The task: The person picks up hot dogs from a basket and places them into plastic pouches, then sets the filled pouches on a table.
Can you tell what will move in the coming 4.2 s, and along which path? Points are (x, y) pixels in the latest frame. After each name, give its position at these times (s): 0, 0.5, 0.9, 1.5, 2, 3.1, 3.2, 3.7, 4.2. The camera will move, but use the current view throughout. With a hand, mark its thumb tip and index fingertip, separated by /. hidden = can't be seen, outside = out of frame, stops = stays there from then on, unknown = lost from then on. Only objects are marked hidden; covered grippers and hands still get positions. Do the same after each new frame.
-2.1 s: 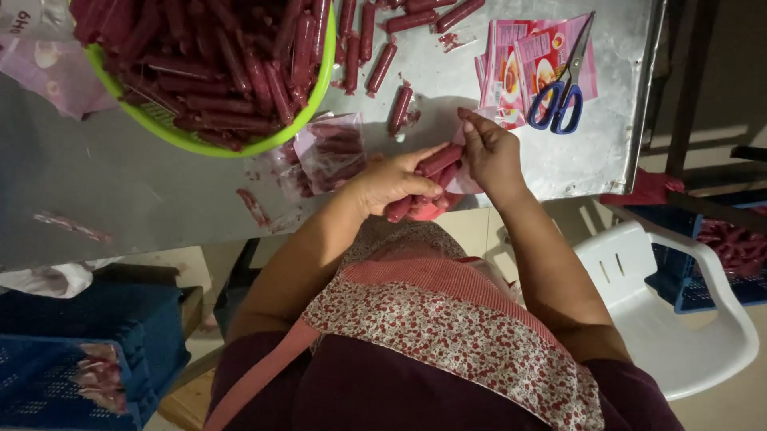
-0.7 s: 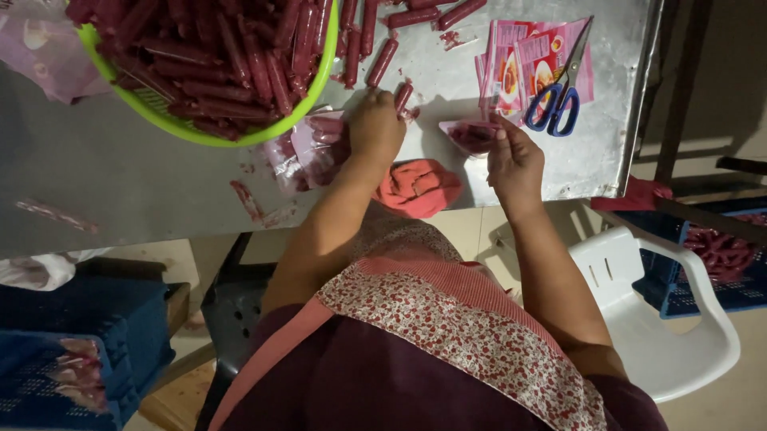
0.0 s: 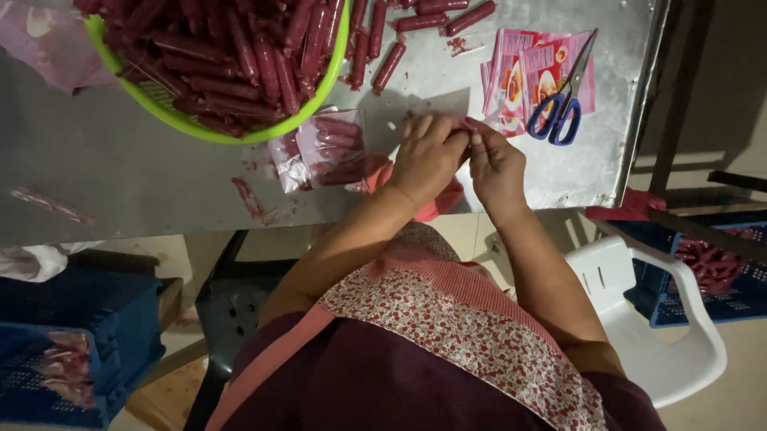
pink plastic pouch: (463, 138) (469, 96) (480, 77) (430, 107) (356, 137) stops
bunch of red hot dogs: (471, 126) (466, 109) (473, 89) (428, 128) (358, 143) (357, 138) (357, 138) (357, 138) hidden
pink plastic pouch: (555, 72) (555, 72) (555, 72) (555, 72) (555, 72) (555, 72) (555, 72) (529, 80) (491, 102)
left hand: (466, 145)/(465, 140) (454, 97)/(471, 64) (465, 44)/(483, 16) (415, 100)/(400, 40) (340, 162)/(335, 136) (67, 110)/(59, 97) (61, 109)/(49, 95) (177, 97)/(156, 77) (492, 98)/(487, 90)
right hand: (479, 132)/(468, 119) (506, 110)/(524, 33) (511, 77)/(486, 45) (470, 81)/(427, 62) (408, 133)/(415, 115) (515, 87)/(524, 77) (519, 72)/(523, 82) (539, 68)/(550, 81) (541, 99)/(543, 98)

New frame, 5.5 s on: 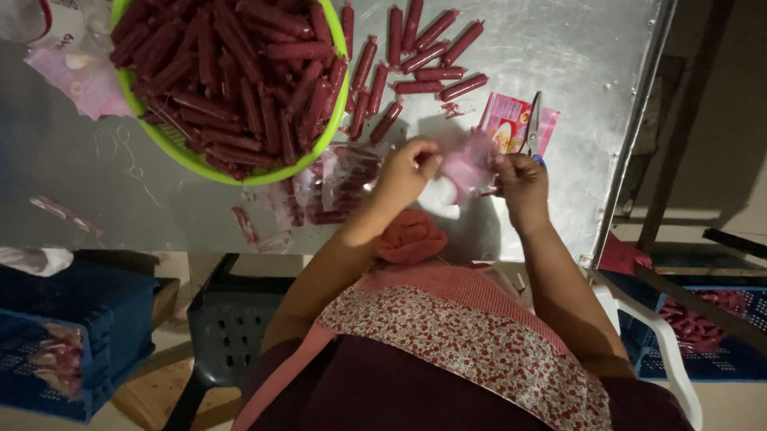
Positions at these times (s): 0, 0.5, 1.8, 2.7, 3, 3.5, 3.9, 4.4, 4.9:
pink plastic pouch: (465, 164) (500, 178) (560, 137) (467, 122) (450, 136) (444, 139) (450, 140) (446, 133) (432, 135)
bunch of red hot dogs: (388, 101) (384, 83) (427, 78) (425, 180) (423, 175) (441, 146) (442, 151) (433, 137) (422, 139)
left hand: (442, 160)/(439, 149) (394, 113)/(392, 78) (411, 99)/(429, 70) (436, 181)/(444, 143) (437, 166)/(437, 152) (426, 163)/(439, 144) (426, 153)/(446, 120) (430, 180)/(444, 108) (421, 172)/(423, 116)
right hand: (497, 154)/(495, 166) (524, 167)/(522, 166) (597, 130)/(597, 125) (471, 120)/(466, 116) (451, 130)/(444, 130) (452, 134)/(443, 133) (490, 122)/(500, 74) (463, 133)/(459, 122) (461, 135)/(460, 139)

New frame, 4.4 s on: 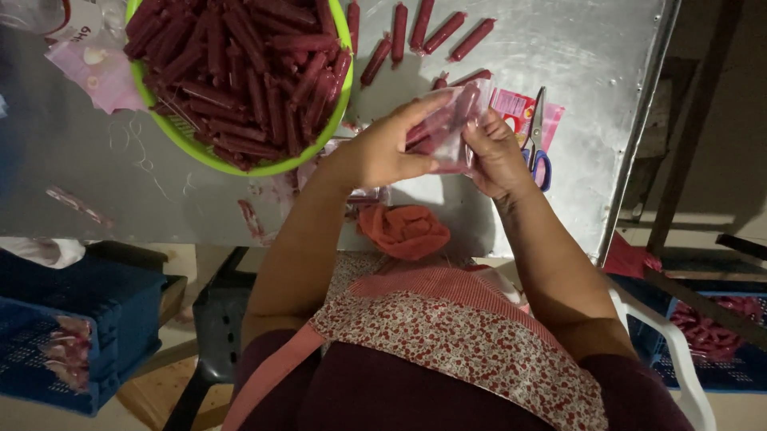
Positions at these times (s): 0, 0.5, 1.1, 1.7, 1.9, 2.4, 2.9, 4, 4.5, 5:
pink plastic pouch: (451, 128) (437, 131) (445, 139) (430, 165) (432, 166) (431, 171) (442, 162) (430, 188) (379, 173) (380, 176)
bunch of red hot dogs: (436, 129) (425, 132) (432, 139) (423, 159) (423, 164) (430, 164) (440, 165) (432, 189) (384, 176) (385, 178)
left hand: (432, 168)/(446, 95) (423, 162)/(426, 106) (436, 174)/(435, 115) (428, 177)/(434, 142) (428, 184)/(435, 149) (416, 178)/(422, 146) (415, 174)/(417, 153) (415, 165)/(414, 165) (342, 198)/(340, 174) (113, 124)/(115, 117)
right hand: (466, 125)/(462, 114) (464, 127)/(464, 131) (453, 139)/(460, 130) (460, 136)/(446, 144) (502, 122)/(427, 137) (443, 172)/(432, 161) (452, 151)/(437, 150) (464, 143)/(462, 139) (386, 182)/(397, 156) (468, 151)/(473, 143)

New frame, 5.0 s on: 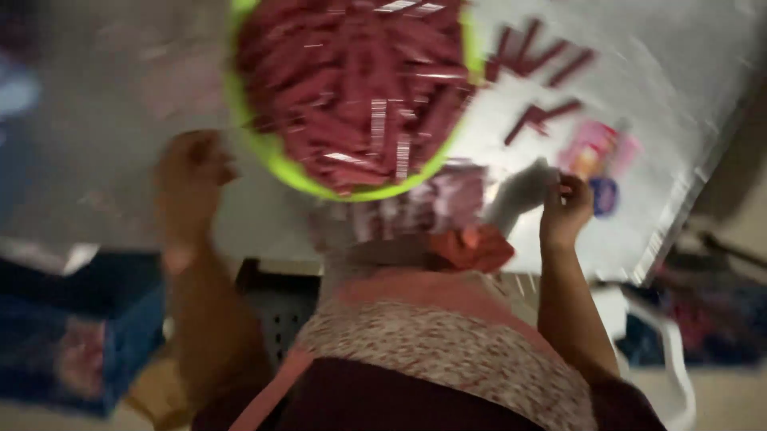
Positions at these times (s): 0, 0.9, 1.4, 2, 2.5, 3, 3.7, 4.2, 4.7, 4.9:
pink plastic pouch: (597, 152) (593, 157) (561, 197) (570, 189) (557, 236) (578, 235) (584, 252) (587, 251) (595, 248) (605, 247)
bunch of red hot dogs: (545, 81) (545, 81) (545, 81) (545, 81) (545, 81) (545, 81) (555, 87) (581, 62) (567, 29) (547, 35)
left hand: (215, 147)/(213, 138) (488, 205)/(489, 187) (587, 211)/(548, 171) (593, 244)/(612, 215) (593, 247)/(589, 223) (568, 189)/(563, 162) (567, 123)/(566, 104) (586, 79)/(590, 54) (563, 53)/(583, 30) (547, 64)/(557, 12)
right hand: (557, 181)/(564, 174) (623, 175)/(623, 167) (595, 210)/(593, 203) (608, 219)/(597, 218) (579, 216)/(583, 230) (627, 231)/(623, 232) (637, 247)/(634, 245) (638, 246)/(632, 244) (648, 245)/(645, 240) (659, 245)/(656, 240)

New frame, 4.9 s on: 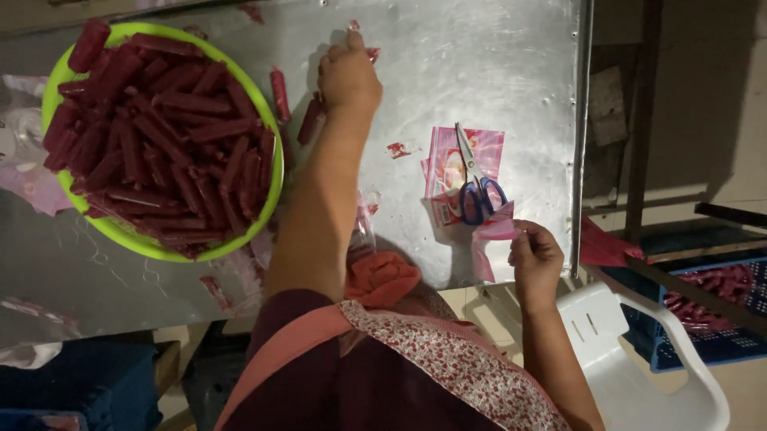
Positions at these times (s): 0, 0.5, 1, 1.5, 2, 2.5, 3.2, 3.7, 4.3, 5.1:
pink plastic pouch: (493, 242) (489, 232) (479, 217) (409, 215) (397, 225) (387, 233) (377, 204) (362, 221) (360, 215) (360, 215)
bunch of red hot dogs: (362, 54) (372, 85) (375, 139) (393, 267) (384, 240) (383, 246) (377, 200) (365, 221) (361, 215) (361, 215)
pink plastic pouch: (466, 162) (466, 162) (466, 162) (466, 162) (466, 162) (466, 162) (466, 162) (466, 162) (466, 162) (437, 197)
left hand: (365, 81)/(351, 33) (368, 104)/(372, 61) (387, 147)/(382, 112) (408, 271)/(400, 262) (386, 258)/(385, 216) (371, 251)/(387, 229) (342, 236)/(342, 170) (355, 237)/(336, 185) (323, 239)/(306, 212) (410, 213)/(407, 199)
right hand: (518, 230)/(514, 225) (515, 221)/(515, 215) (505, 206)/(504, 194) (418, 205)/(418, 197) (400, 210)/(394, 202) (381, 229)/(378, 232) (380, 216)/(379, 185) (365, 204)/(366, 208) (417, 187)/(443, 174) (461, 216)/(469, 211)

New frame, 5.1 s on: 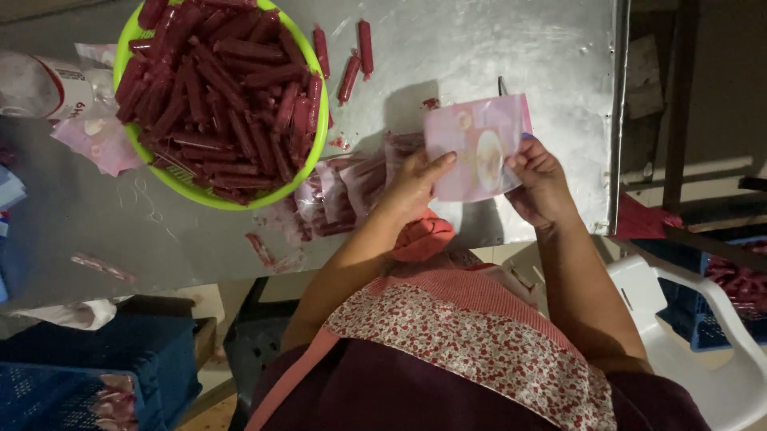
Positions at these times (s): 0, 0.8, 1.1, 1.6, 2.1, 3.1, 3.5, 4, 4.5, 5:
pink plastic pouch: (476, 148) (463, 129) (466, 144) (471, 136) (484, 143) (499, 173) (497, 174) (498, 185) (528, 168) (505, 168)
bunch of red hot dogs: (346, 60) (346, 60) (346, 60) (346, 60) (346, 60) (350, 28) (364, 48) outside (374, 52) (363, 107)
left hand: (453, 156)/(449, 146) (470, 176)/(462, 152) (470, 173)/(457, 152) (460, 164)/(457, 153) (399, 99)/(382, 72) (356, 34)/(336, 26) (372, 50)/(371, 39) (338, 2)/outside (370, 67)/(364, 37) (367, 111)/(356, 114)
right hand: (504, 156)/(512, 151) (465, 151)/(464, 158) (461, 145)/(465, 155) (458, 139)/(456, 154) (499, 146)/(502, 147) (520, 168)/(520, 172) (517, 173)/(513, 172) (518, 186)/(514, 183) (544, 167)/(540, 169) (518, 166)/(515, 165)

